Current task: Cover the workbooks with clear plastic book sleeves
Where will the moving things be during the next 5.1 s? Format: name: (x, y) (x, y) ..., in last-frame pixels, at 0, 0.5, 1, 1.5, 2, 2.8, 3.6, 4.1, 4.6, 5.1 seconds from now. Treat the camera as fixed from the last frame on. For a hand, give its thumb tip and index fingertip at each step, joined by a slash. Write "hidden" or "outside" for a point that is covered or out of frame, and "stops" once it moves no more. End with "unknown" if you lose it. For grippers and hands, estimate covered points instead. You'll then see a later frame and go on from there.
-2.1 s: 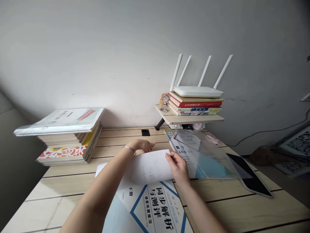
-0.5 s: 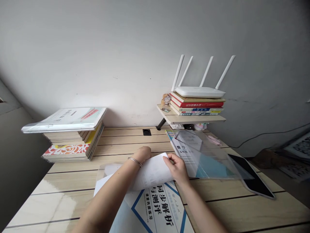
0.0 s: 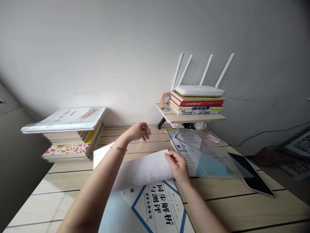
blue and white Chinese workbook: (144, 197) (145, 196) (144, 197) (143, 197) (144, 197) (144, 198) (145, 198) (144, 196) (140, 197) (137, 197)
clear plastic book sleeve: (135, 150) (136, 150) (136, 151) (136, 153) (136, 153) (136, 155) (136, 155) (139, 153) (133, 144) (136, 143)
left hand: (148, 132)/(147, 133) (154, 132)/(154, 134) (152, 133)/(153, 136) (151, 134)/(153, 136) (151, 135)/(154, 137) (157, 143)/(154, 140) (152, 144)/(151, 140) (150, 140)/(148, 137) (103, 142)/(100, 147) (98, 163)/(96, 170)

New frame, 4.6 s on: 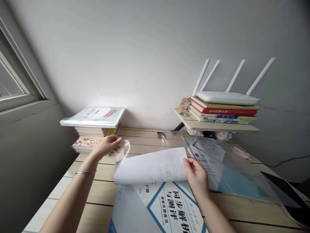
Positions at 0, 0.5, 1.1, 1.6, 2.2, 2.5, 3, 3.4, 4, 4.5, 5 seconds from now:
clear plastic book sleeve: (151, 145) (154, 145) (154, 145) (155, 146) (156, 144) (156, 144) (157, 148) (157, 148) (157, 148) (155, 148) (157, 146)
left hand: (124, 139)/(120, 144) (119, 158)/(116, 164) (120, 160)/(117, 165) (122, 157)/(116, 157) (120, 155)/(116, 161) (122, 154)/(121, 158) (122, 156)/(119, 164) (123, 157)/(118, 156) (122, 155)/(121, 159) (120, 156)/(119, 161) (120, 156)/(119, 162)
right hand: (184, 159)/(183, 162) (186, 160)/(187, 162) (189, 162)/(190, 167) (189, 163)/(190, 168) (191, 163)/(192, 167) (190, 163)/(191, 168) (188, 167)/(191, 172) (188, 167)/(191, 172) stops

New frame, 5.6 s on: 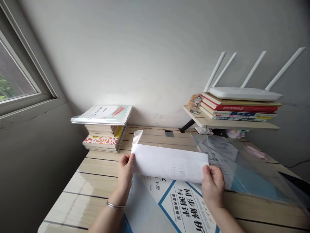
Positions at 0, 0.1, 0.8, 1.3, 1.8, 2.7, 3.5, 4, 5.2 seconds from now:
left hand: (134, 153)/(133, 159) (133, 153)/(132, 160) (132, 152)/(131, 159) (132, 153)/(131, 159) (133, 153)/(130, 157) (132, 152)/(132, 158) (135, 153)/(134, 159) (134, 153)/(134, 159) (136, 154)/(133, 149)
right hand: (206, 166)/(205, 169) (204, 165)/(204, 168) (204, 162)/(203, 166) (203, 162)/(204, 166) (204, 162)/(206, 166) (201, 159)/(202, 164) (203, 159)/(201, 164) (205, 162)/(204, 167) (198, 156)/(198, 159)

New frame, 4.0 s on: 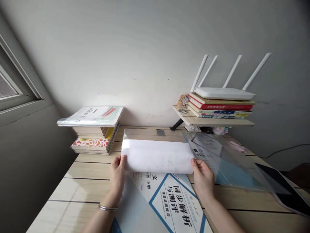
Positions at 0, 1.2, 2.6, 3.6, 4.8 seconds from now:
clear plastic book sleeve: (156, 138) (155, 140) (159, 139) (157, 138) (152, 143)
left hand: (125, 155)/(126, 160) (126, 156)/(124, 150) (124, 153)/(124, 157) (123, 152)/(125, 153) (128, 162)/(130, 145)
right hand: (192, 160)/(191, 164) (186, 154)/(187, 157) (189, 155)/(190, 156) (189, 155)/(192, 155) (136, 172)/(126, 164)

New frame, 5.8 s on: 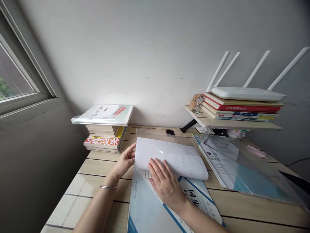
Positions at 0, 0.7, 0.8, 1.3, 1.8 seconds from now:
blue and white Chinese workbook: (169, 191) (168, 189) (169, 190) (170, 192) (195, 178)
clear plastic book sleeve: (166, 141) (162, 140) (161, 141) (162, 143) (152, 151)
left hand: (140, 159)/(139, 142) (136, 160)/(137, 146) (135, 154)/(136, 146) (143, 157)/(139, 150) (145, 169)/(141, 164)
right hand: (150, 177)/(147, 164) (186, 174)/(188, 162) (200, 179)/(203, 171) (199, 192)/(207, 198) (203, 152)/(205, 153)

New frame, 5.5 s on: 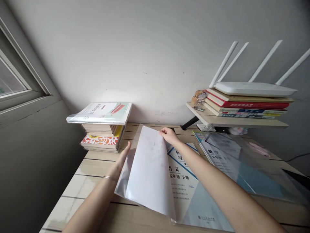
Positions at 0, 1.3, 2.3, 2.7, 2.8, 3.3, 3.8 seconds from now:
blue and white Chinese workbook: (182, 183) (195, 190) (192, 188) stops
clear plastic book sleeve: (133, 163) (153, 153) (149, 152) (148, 153) (148, 154) (144, 154) (143, 155)
left hand: (128, 144)/(138, 148) (155, 197)/(148, 165) (155, 191)/(147, 177) (153, 191)/(143, 176) (154, 192)/(144, 177) (154, 193)/(144, 179) (156, 195)/(146, 183)
right hand: (159, 132)/(160, 133) (162, 201)/(155, 190) (163, 203)/(154, 192) (162, 204)/(153, 193) (161, 204)/(152, 192) (160, 203)/(153, 195) (160, 207)/(152, 197)

